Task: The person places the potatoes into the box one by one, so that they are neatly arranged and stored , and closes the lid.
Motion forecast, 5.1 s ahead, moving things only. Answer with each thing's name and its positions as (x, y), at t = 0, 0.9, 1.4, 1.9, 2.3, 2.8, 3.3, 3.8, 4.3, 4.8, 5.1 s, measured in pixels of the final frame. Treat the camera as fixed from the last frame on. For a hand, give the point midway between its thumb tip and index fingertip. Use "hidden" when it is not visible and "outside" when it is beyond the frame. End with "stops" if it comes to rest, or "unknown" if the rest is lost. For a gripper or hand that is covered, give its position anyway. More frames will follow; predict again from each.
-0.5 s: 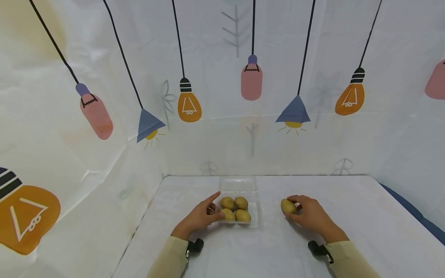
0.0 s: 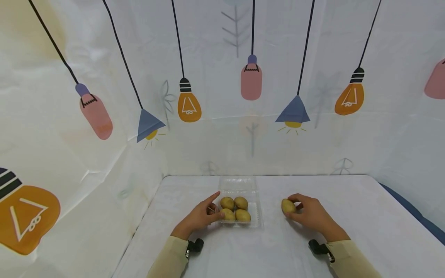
oval yellow potato: (289, 207) (290, 208) (289, 209) (284, 206) (273, 203) (260, 203) (252, 204) stops
right hand: (289, 210) (291, 213) (289, 213) (283, 209) (272, 208) (259, 208) (251, 209) stops

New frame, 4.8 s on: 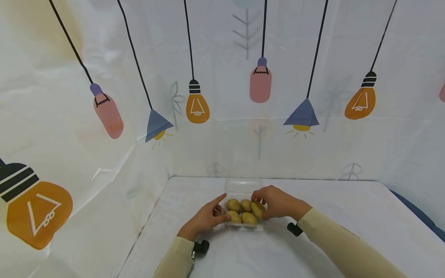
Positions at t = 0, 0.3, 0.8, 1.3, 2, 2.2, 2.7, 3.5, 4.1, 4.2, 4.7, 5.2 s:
clear plastic box's hinged lid: (243, 188) (243, 188) (243, 188) (243, 188) (243, 188) (243, 188) (243, 188) (244, 187) (244, 185) (244, 183) (244, 176) (245, 181)
right hand: (259, 214) (260, 214) (259, 214) (260, 209) (267, 193) (269, 191) (269, 190) (266, 191) (266, 187) (266, 186) (266, 183) (267, 190)

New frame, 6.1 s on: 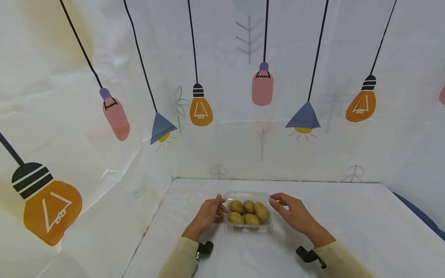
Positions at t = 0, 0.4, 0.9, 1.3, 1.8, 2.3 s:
clear plastic box's hinged lid: (248, 198) (249, 204) (249, 207) stops
left hand: (224, 200) (226, 206) (227, 209) stops
right hand: (271, 201) (270, 209) (271, 212) (272, 216) stops

